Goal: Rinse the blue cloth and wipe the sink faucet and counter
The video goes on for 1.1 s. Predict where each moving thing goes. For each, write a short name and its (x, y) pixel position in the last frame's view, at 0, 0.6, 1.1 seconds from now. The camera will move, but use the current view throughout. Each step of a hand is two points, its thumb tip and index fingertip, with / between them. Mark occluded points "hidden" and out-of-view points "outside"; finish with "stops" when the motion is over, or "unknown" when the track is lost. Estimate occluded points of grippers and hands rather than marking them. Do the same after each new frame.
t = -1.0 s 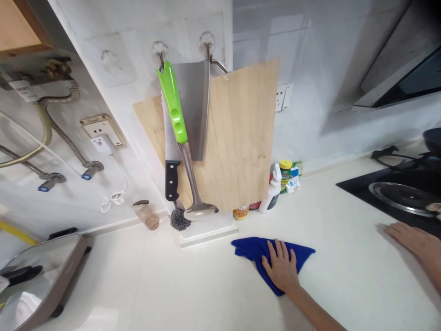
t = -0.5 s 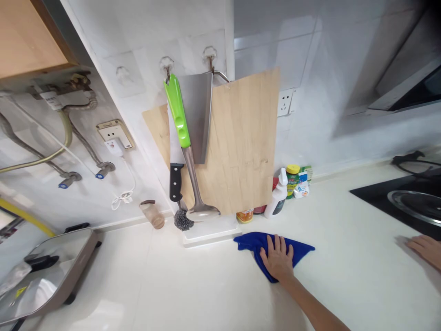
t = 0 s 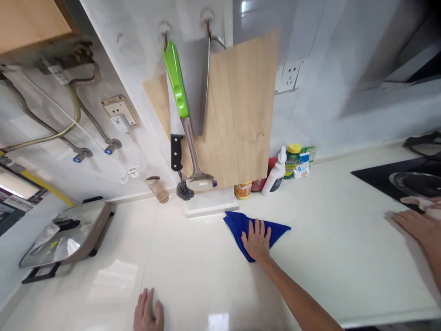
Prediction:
blue cloth: (253, 234) (233, 279) (227, 277)
left hand: (157, 305)/(152, 292) (184, 301)/(183, 282) (248, 302)/(242, 273)
right hand: (245, 233)/(251, 222) (228, 280)/(232, 260) (286, 303)/(283, 288)

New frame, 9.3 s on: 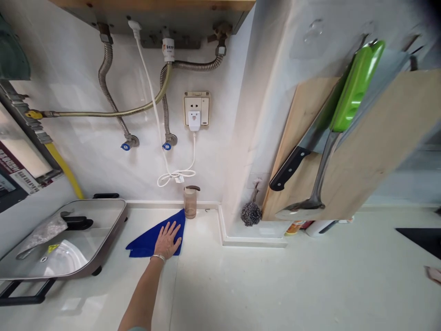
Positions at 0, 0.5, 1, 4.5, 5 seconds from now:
blue cloth: (161, 237) (162, 256) (224, 299) (162, 239) (156, 268)
left hand: (179, 238)/(180, 225) (182, 257)/(182, 242) (247, 321)/(249, 290) (181, 240)/(181, 227) (176, 269)/(178, 251)

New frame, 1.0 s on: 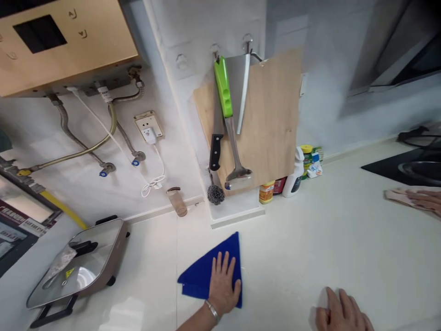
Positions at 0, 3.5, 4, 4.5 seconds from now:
blue cloth: (216, 271) (161, 242) (159, 265) (156, 312)
left hand: (237, 282)/(234, 258) (177, 237)/(176, 227) (176, 261)/(175, 247) (178, 313)/(177, 288)

